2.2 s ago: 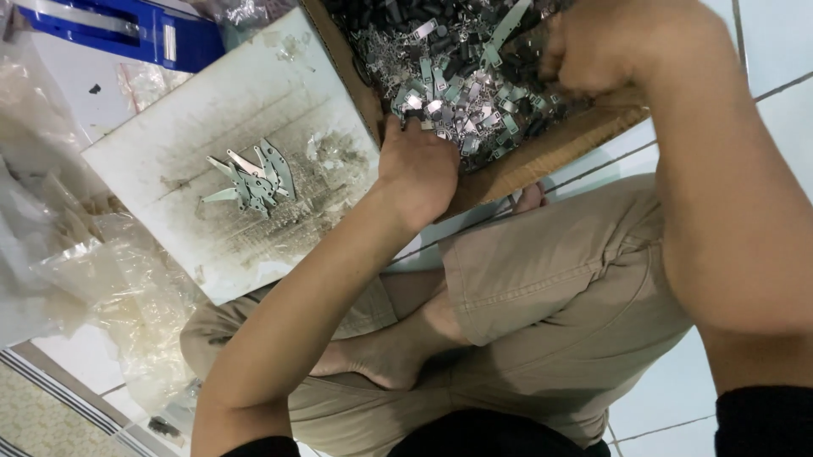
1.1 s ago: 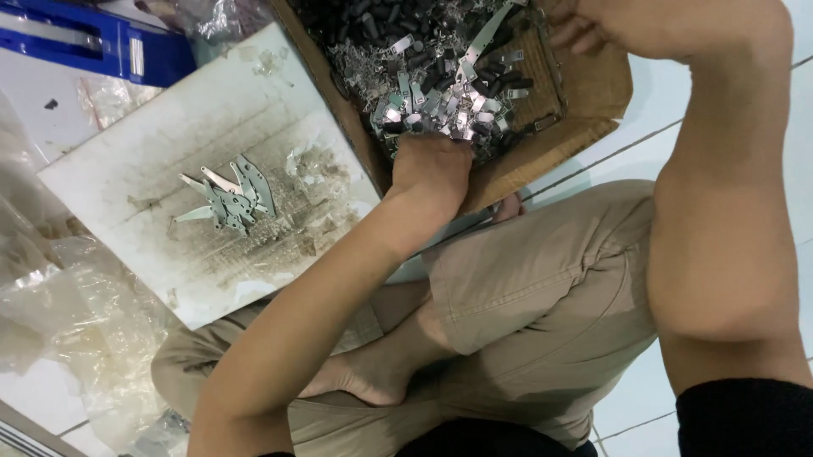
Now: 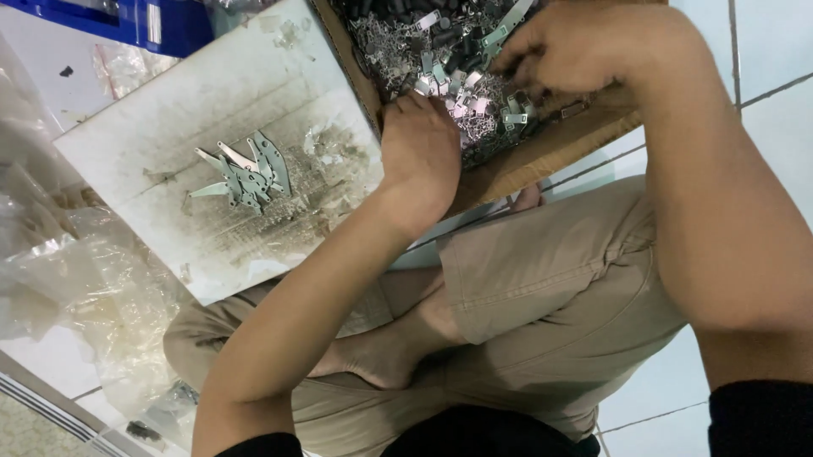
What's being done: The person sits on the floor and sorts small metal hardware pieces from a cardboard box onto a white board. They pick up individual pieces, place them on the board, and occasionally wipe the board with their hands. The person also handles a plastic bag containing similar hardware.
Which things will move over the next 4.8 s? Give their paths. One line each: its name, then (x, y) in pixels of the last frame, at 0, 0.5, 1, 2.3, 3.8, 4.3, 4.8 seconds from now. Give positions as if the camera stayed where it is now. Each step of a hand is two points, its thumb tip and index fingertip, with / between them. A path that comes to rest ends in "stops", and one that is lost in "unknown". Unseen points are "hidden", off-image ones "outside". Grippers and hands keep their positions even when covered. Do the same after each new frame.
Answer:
heap of black and silver hardware: (451, 76) (443, 83) (443, 47) (449, 15) (447, 33) (455, 35) (458, 39)
left hand: (433, 132)/(419, 115) (424, 148)/(430, 150) (357, 63)/(396, 17) (401, 92)/(407, 94) (422, 125)/(416, 63) (428, 141)/(449, 78) (428, 125)/(413, 96)
right hand: (542, 73)/(496, 71) (477, 53)/(433, 56) (511, 111)/(497, 117) (505, 84)/(471, 42) (522, 28)/outside (527, 31)/(451, 3) (534, 32)/outside

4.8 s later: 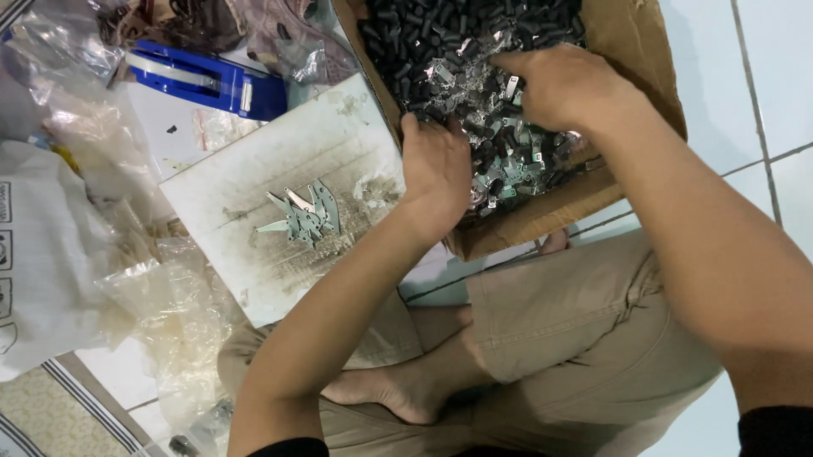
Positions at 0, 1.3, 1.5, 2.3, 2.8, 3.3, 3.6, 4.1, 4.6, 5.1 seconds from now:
heap of black and silver hardware: (480, 99) (488, 89) (487, 88) (480, 74) (491, 96) (477, 84) (480, 94) (480, 71) (498, 83) (472, 74)
left hand: (454, 170)/(441, 145) (449, 138)/(466, 68) (445, 131)/(459, 69) (456, 127)/(457, 90) (451, 56)/outside (440, 115)/(444, 115) (430, 64)/(436, 68) (459, 124)/(463, 120) (440, 50)/outside (472, 148)/(468, 89)
right hand: (545, 94)/(490, 58) (558, 117)/(513, 64) (539, 106)/(508, 59) (506, 135)/(495, 75) (525, 42)/outside (487, 65)/(475, 34) (462, 97)/(445, 38) (508, 123)/(489, 119) (550, 25)/(531, 26) (485, 35)/(453, 24)

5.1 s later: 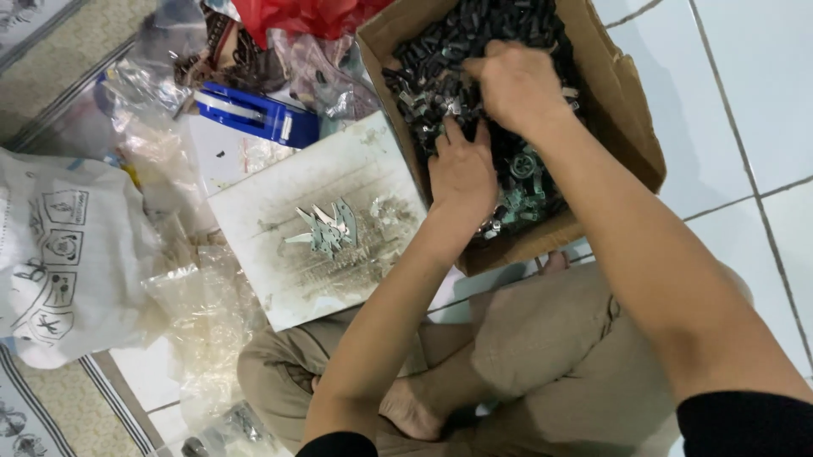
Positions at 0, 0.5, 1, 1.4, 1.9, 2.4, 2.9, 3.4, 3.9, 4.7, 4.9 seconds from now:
bunch of flat metal blades: (327, 230) (327, 230) (327, 230) (327, 230) (327, 230) (327, 230) (327, 230) (320, 219) (339, 218) (324, 221) (339, 214)
flat metal blade: hidden hidden hidden hidden hidden hidden (486, 132) (386, 176) hidden hidden hidden
heap of black and silver hardware: (483, 108) (506, 113) (479, 100) (477, 111) (475, 127) (473, 140) (481, 147) (494, 161) stops
left hand: (481, 173)/(479, 121) (458, 77)/(451, 10) (532, 141)/(535, 117) (496, 169)/(469, 127) (541, 222)/(556, 165) (548, 226)/(569, 202) (536, 216)/(497, 196) (346, 260)/(319, 236) (319, 269)/(273, 238) (245, 297)/(230, 280) (216, 345)/(204, 341)
right hand: (494, 76)/(467, 66) (540, 46)/(530, 53) (550, 25)/(545, 21) (457, 96)/(457, 98) (480, 83)/(481, 95) (488, 159)/(492, 170) (494, 129)/(498, 131) (394, 181)/(399, 175) (327, 248)/(312, 223) (310, 297)/(288, 255) (322, 286)/(299, 246)

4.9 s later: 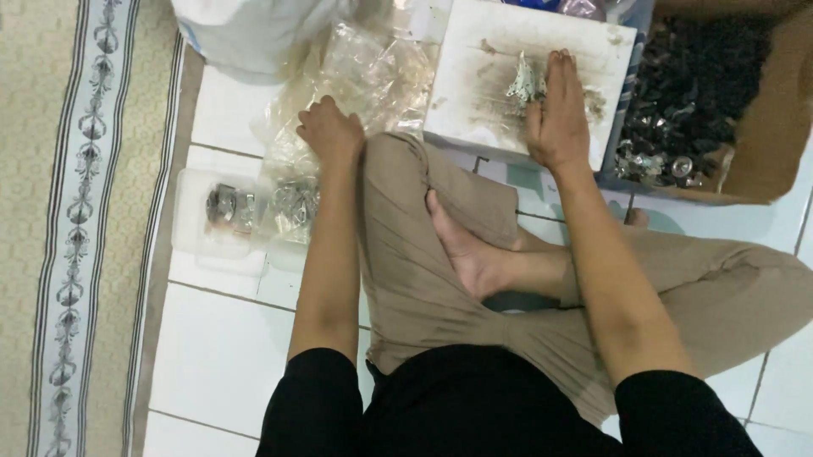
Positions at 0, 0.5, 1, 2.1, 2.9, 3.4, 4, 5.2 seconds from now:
clear plastic bag: (356, 74) (430, 27) (493, 77) (486, 93) (495, 103) (466, 89) (449, 72) (476, 71)
left hand: (348, 117)/(336, 108) (417, 75)/(423, 74) (504, 129)/(481, 89) (503, 137)/(498, 133) (494, 138)/(486, 142) (501, 133)/(508, 123) (488, 84)/(487, 79) (495, 89)/(501, 71)
right hand: (534, 103)/(553, 58) (571, 112)/(575, 86) (521, 136)/(527, 127) (525, 141)/(522, 139) (503, 141)/(505, 147) (532, 128)/(538, 109) (522, 86)/(560, 80) (523, 103)/(524, 103)

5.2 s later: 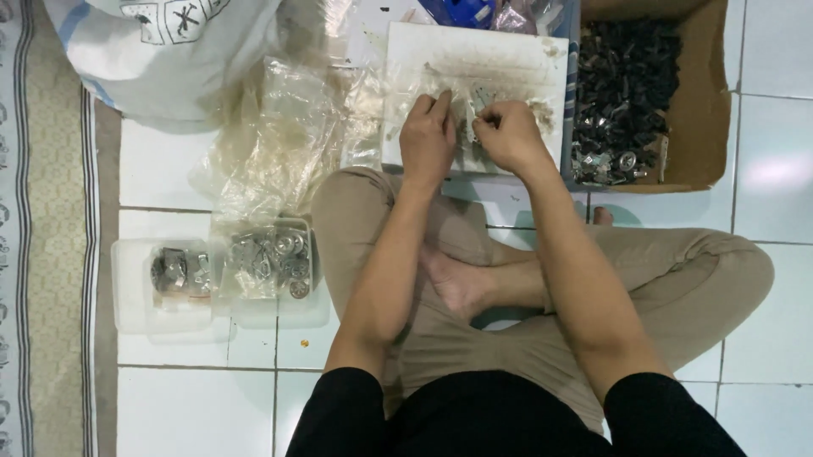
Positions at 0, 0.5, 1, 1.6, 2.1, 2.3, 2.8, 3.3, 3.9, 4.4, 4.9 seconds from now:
bunch of flat metal blades: (480, 109) (474, 117) (470, 108) (459, 102) (495, 105) (491, 102) (481, 107) (487, 107) (481, 110) (473, 109) (488, 116)
clear plastic bag: (422, 91) (422, 81) (435, 76) (441, 56) (436, 61) (437, 64) stops
left hand: (447, 113)/(450, 95) (456, 113)/(465, 96) (458, 120)/(469, 86) (453, 79)/(458, 52) (449, 103)/(456, 83) (447, 104)/(453, 84) (459, 104)/(459, 86) (458, 94)/(462, 85) (479, 103)/(487, 90) (464, 91)/(472, 83) (453, 79)/(461, 67)
right hand: (475, 122)/(475, 120) (475, 119)/(475, 119) (480, 105)/(472, 107) (475, 84)/(474, 61) (472, 138)/(473, 122) (484, 114)/(514, 89) (495, 116)/(492, 109) (509, 110)/(504, 116) (485, 107)/(484, 100) (483, 110)/(482, 86) (476, 120)/(488, 99)

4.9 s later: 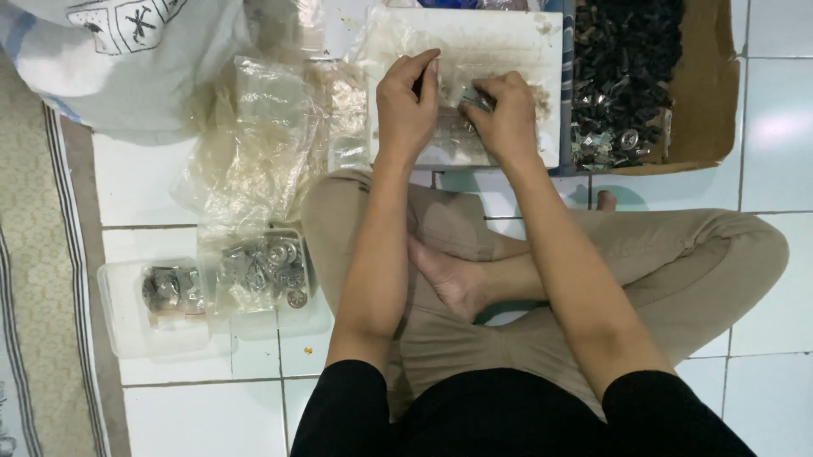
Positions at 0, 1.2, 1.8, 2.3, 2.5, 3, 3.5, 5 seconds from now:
bunch of flat metal blades: (474, 99) (467, 116) (460, 125) (459, 127) (461, 134) (459, 131) (458, 128) (490, 133)
clear plastic bag: (413, 53) (439, 77) (448, 77) (451, 68) (436, 72) (435, 63) (433, 63) (490, 102)
left hand: (431, 64)/(440, 49) (429, 66)/(437, 48) (439, 70)/(447, 54) (449, 70)/(455, 54) (449, 69)/(455, 53) (450, 76)/(457, 58) (447, 74)/(454, 57) (468, 88)/(467, 71)
right hand: (461, 104)/(473, 80) (487, 100)/(497, 81) (488, 101)/(484, 109) (469, 84)/(462, 61) (462, 148)/(477, 99) (476, 117)/(495, 77) (492, 119)/(482, 105) (516, 83)/(512, 65)

